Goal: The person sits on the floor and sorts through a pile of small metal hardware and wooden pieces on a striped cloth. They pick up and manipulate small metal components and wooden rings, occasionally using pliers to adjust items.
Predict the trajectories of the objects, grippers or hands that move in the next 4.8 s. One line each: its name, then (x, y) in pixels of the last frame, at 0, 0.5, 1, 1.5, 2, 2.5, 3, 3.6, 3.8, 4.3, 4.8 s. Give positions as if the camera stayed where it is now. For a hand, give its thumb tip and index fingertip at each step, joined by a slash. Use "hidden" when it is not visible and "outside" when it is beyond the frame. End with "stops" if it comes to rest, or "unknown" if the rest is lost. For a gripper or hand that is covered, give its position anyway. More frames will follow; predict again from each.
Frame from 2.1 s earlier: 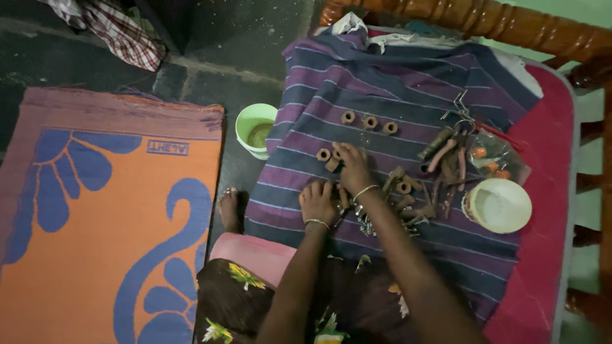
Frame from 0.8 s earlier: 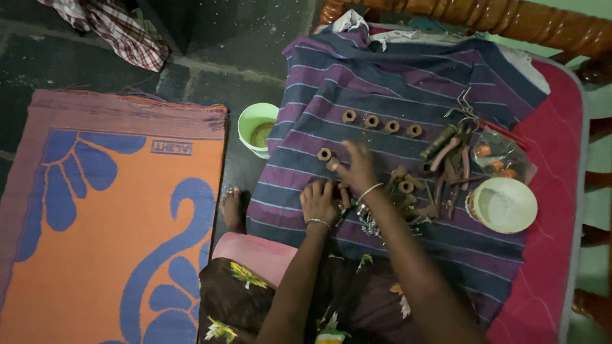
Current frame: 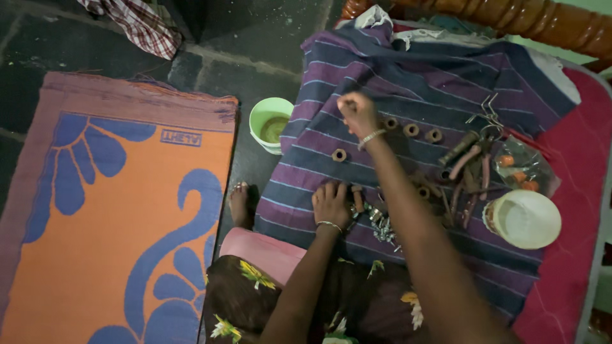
rusty hex nut: (338, 155) (338, 155) (338, 155) (338, 155) (338, 155) (339, 140) (333, 137) stops
rusty hex nut: (423, 192) (423, 192) (423, 192) (423, 192) (423, 192) (423, 192) (420, 193) (416, 193) (421, 193) (373, 151) (355, 144)
right hand: (342, 105)/(341, 101) (321, 87)/(319, 87) (314, 68)/(312, 67) (340, 103)/(339, 93) (343, 129)/(340, 113) (337, 148)/(336, 133) (374, 166)/(377, 150) (412, 192)/(426, 180) (416, 191)/(427, 184) (366, 151)/(372, 148) (373, 164)/(376, 149)

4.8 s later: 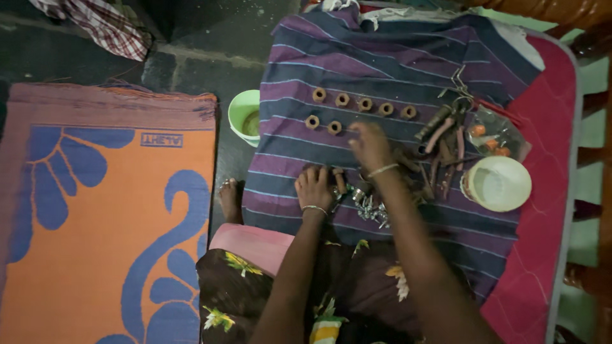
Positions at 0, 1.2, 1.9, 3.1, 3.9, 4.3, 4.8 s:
short rusty bolt: (339, 180) (339, 180) (339, 180) (375, 146) (362, 134) stops
right hand: (353, 143)/(354, 129) (402, 182)/(398, 170) (351, 180)/(349, 171) (374, 149)/(375, 140) (369, 139)/(369, 120) (403, 154)/(404, 150) (397, 160)/(401, 149)

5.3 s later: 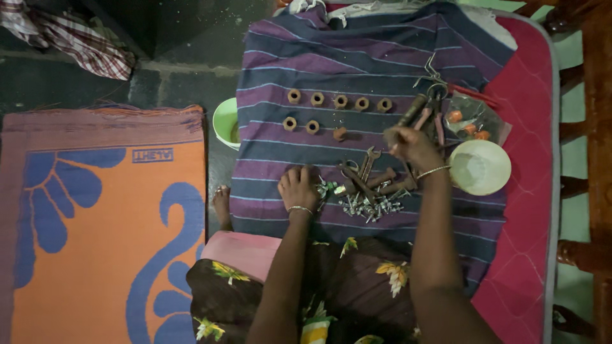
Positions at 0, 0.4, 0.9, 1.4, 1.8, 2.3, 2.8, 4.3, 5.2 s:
dark rusty bolt: (382, 178) (382, 178) (382, 178) (382, 178) (380, 182) (384, 132) (371, 140) stops
rusty L-shaped hinge pin: hidden hidden hidden hidden hidden hidden hidden (445, 125) (396, 132)
rusty hinge pin with flat arm: (392, 138) (393, 164) (375, 156) stops
right hand: (391, 149)/(383, 140) (394, 164)/(391, 158) (387, 174)/(389, 173) (373, 187)/(388, 169) (390, 184)/(393, 179) (374, 141)/(376, 134) (367, 144)/(369, 134) (440, 140)/(439, 120) (391, 141)/(398, 126)

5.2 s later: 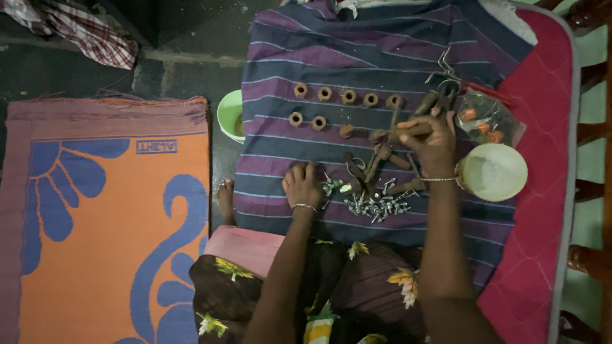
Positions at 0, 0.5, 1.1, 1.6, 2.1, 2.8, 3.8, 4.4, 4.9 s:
rusty L-shaped hinge pin: (406, 129) (326, 149) (285, 145) (284, 150) (282, 153) (290, 155) stops
rusty hinge pin with flat arm: (384, 153) (384, 153) (384, 153) (384, 153) (384, 153) (384, 156) (348, 154) (297, 151) (346, 188)
right hand: (401, 138)/(409, 123) (324, 156)/(321, 145) (282, 158)/(281, 149) (280, 163)/(278, 150) (279, 159)/(275, 157) (385, 161)/(387, 151) (350, 152)/(356, 142) (300, 137)/(306, 129) (355, 175)/(360, 186)

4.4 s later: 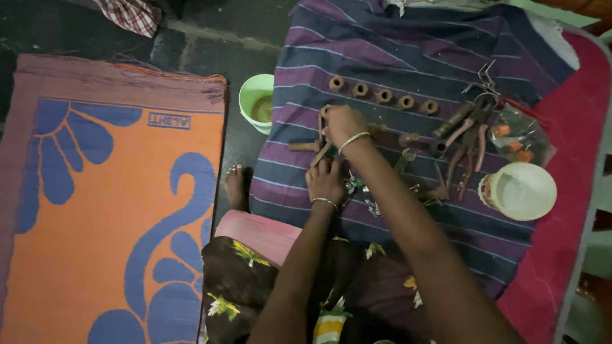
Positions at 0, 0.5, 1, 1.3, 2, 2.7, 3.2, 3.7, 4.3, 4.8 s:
rusty hinge pin with flat arm: (326, 142) (372, 181) (352, 206) (349, 220) (353, 219) (350, 214) (341, 211) (349, 208) (358, 201) (365, 195)
left hand: (339, 175)/(337, 158) (338, 173)/(335, 161) (349, 198)/(348, 193) (346, 203)/(342, 196) (345, 208)/(356, 203) (344, 205)/(346, 206) (333, 193)/(342, 193) (344, 193)/(350, 182) (349, 198)/(359, 185) (359, 199)/(364, 181)
right hand: (325, 129)/(332, 121) (378, 173)/(380, 184) (360, 209)/(362, 215) (354, 230)/(360, 234) (378, 208)/(374, 216) (365, 207)/(359, 211) (352, 225)/(358, 218) (351, 229)/(355, 217) (354, 215)/(355, 201) (358, 209)/(359, 197)

